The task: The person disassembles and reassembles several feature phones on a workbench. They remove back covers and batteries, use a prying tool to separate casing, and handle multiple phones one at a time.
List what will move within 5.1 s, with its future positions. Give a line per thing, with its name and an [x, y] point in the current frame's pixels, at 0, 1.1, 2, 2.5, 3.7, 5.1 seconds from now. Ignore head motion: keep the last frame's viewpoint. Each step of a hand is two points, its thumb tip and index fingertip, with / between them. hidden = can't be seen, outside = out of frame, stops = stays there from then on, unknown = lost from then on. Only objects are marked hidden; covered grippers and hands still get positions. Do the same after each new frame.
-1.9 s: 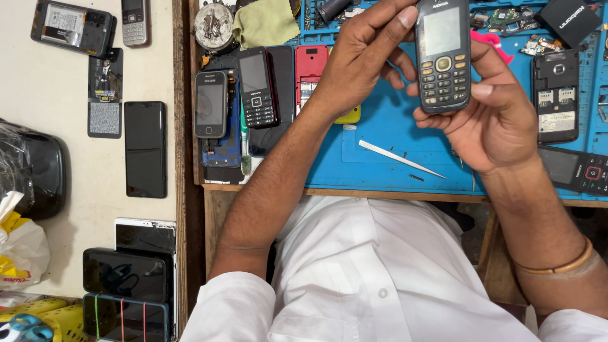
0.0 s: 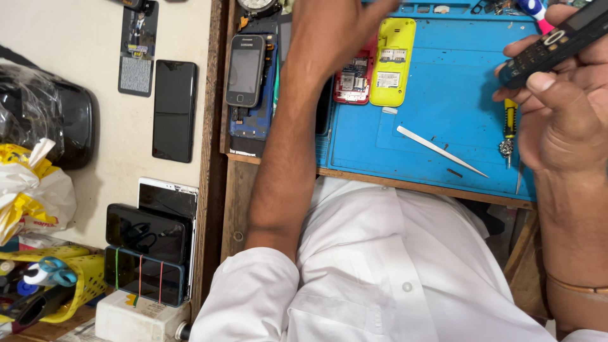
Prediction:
black Nokia keypad phone: [556, 45] [490, 54] [491, 61] stops
yellow and black keypad phone: [392, 62] [391, 39] [366, 41] [400, 42] [419, 74] [429, 80]
long metal tweezers: [441, 151] [441, 151] [453, 125] [541, 70] [548, 138] [571, 120]
left hand: [389, 4]/outside [368, 7]/outside outside/[378, 2] [413, 9]/[400, 1] [431, 46]/[399, 44] [415, 32]/[423, 43]
right hand: [534, 87]/[553, 33] [489, 96]/[524, 60] [460, 127]/[460, 90] [530, 89]/[530, 75] [476, 107]/[516, 105] [496, 109]/[536, 100]

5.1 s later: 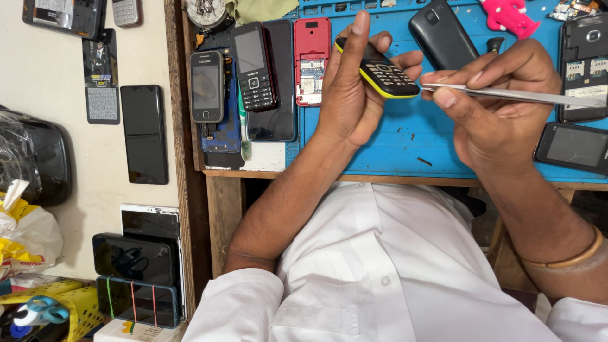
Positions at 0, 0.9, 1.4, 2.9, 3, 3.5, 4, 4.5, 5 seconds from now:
yellow and black keypad phone: [379, 69] [380, 69] [380, 68] [379, 74] [379, 73] [384, 75] [383, 79] [383, 79] [373, 83]
long metal tweezers: [513, 95] [512, 104] [510, 116] [509, 122] [508, 127] [485, 153] [467, 162] [474, 156] [490, 135]
left hand: [356, 24]/[369, 33] [354, 23]/[373, 31] [352, 25]/[368, 28] [352, 28]/[373, 36] [353, 28]/[376, 36] [356, 29]/[374, 45] [365, 33]/[374, 48] [365, 36]/[371, 51] [356, 37]/[373, 44]
right hand: [443, 93]/[480, 79] [440, 97]/[476, 86] [434, 99]/[469, 89] [429, 111]/[457, 105] [428, 109]/[457, 104] [418, 110]/[448, 119] [412, 113]/[433, 124] [413, 106]/[439, 122] [408, 115]/[436, 115]

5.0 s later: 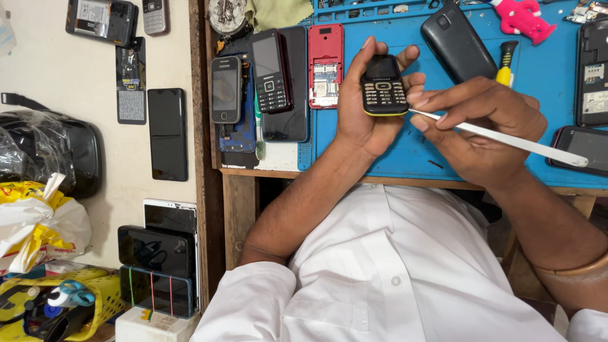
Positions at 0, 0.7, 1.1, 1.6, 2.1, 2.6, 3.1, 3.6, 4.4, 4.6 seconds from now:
yellow and black keypad phone: [384, 86] [389, 67] [396, 63] [372, 60] [371, 62] [378, 68] [393, 71] [394, 71] [384, 64] [383, 69]
long metal tweezers: [498, 137] [479, 143] [466, 135] [470, 132] [505, 118] [502, 126] [491, 138] [493, 134] [495, 115] [498, 125]
left hand: [368, 42]/[384, 49] [357, 41]/[392, 29] [347, 49]/[391, 19] [363, 42]/[374, 44] [369, 50]/[379, 59] [371, 53]/[385, 58] [368, 48]/[409, 63] [370, 50]/[407, 63] [379, 51]/[403, 63] [383, 63]/[401, 41]
right hand: [416, 117]/[444, 117] [421, 128]/[441, 106] [427, 100]/[449, 84] [433, 99]/[444, 81] [438, 104]/[447, 94] [428, 110]/[444, 105] [430, 111]/[450, 105] [429, 110]/[443, 112] [413, 124]/[419, 124] [420, 135]/[427, 126]

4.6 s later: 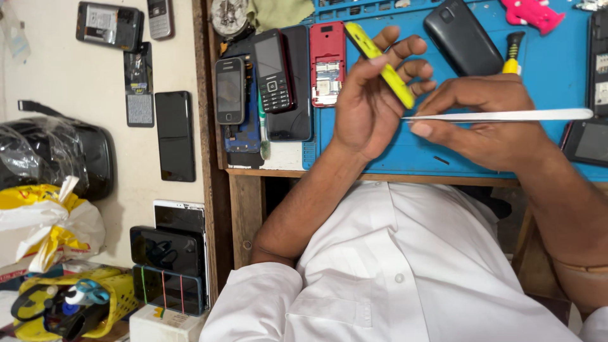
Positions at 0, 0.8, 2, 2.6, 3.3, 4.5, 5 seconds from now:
yellow and black keypad phone: [380, 65] [414, 88] [423, 94] [416, 96] [423, 108] [383, 76] [387, 78]
long metal tweezers: [497, 117] [532, 101] [526, 115] [528, 122] [539, 121] [475, 117] [475, 150]
left hand: [379, 58]/[397, 36] [420, 114]/[440, 40] [433, 99]/[431, 81] [432, 89]/[438, 56] [430, 105]/[439, 79] [377, 46]/[383, 19] [371, 45]/[380, 38]
right hand: [418, 130]/[425, 120] [465, 86]/[467, 74] [450, 105]/[468, 90] [442, 116]/[458, 105] [466, 121]/[463, 115] [418, 135]/[426, 118] [401, 131]/[417, 121]

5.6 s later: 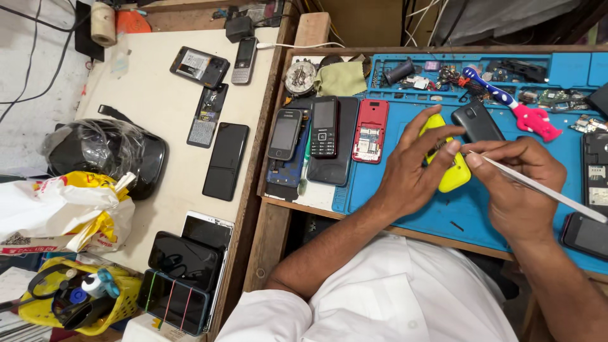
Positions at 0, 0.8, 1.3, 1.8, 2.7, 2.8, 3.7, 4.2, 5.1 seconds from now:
yellow and black keypad phone: [444, 153] [436, 163] [425, 162] [427, 172] [427, 180] [427, 181] [431, 179] [433, 181] [436, 186]
long metal tweezers: [534, 184] [529, 170] [528, 179] [542, 185] [526, 205] [530, 204] [521, 199] [511, 212] [510, 195]
left hand: [457, 149]/[453, 129] [455, 165]/[462, 141] [454, 162]/[440, 150] [455, 174]/[446, 161] [450, 182]/[446, 168] [451, 180]/[444, 168] [452, 195]/[448, 182] [447, 196]/[446, 177] [444, 193]/[444, 174]
right hand: [473, 157]/[484, 161] [468, 165]/[475, 159] [459, 171]/[464, 159] [474, 176]/[483, 171] [455, 185]/[468, 180] [455, 185]/[467, 181] [453, 187]/[463, 180] [437, 195]/[450, 187] [447, 197]/[452, 189]

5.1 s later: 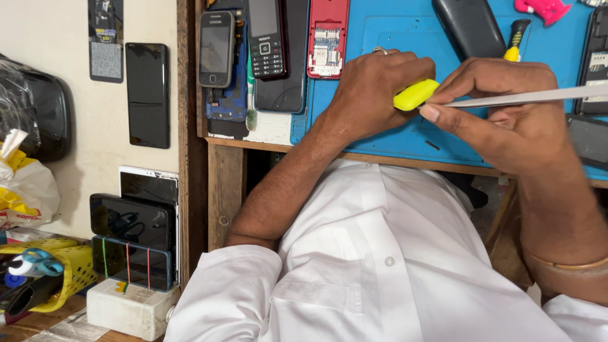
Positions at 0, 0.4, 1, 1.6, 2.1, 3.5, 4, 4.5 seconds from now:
yellow and black keypad phone: [416, 95] [365, 41] [386, 50] [505, 36] [507, 49] [473, 67] [474, 68] [453, 48]
long metal tweezers: [518, 98] [521, 77] [462, 109] stops
left hand: [426, 102]/[426, 78] [371, 16]/outside [383, 16]/outside [442, 70]/[432, 93] [446, 86]/[440, 110] [446, 90]/[445, 62] [451, 103]/[452, 74] [430, 55]/[432, 20]
right hand: [432, 110]/[439, 99] [442, 100]/[453, 102] [405, 102]/[423, 78] outside/[548, 25] outside/[544, 24] [565, 29]/[498, 32] [560, 19]/[509, 37] [512, 70]/[492, 43]

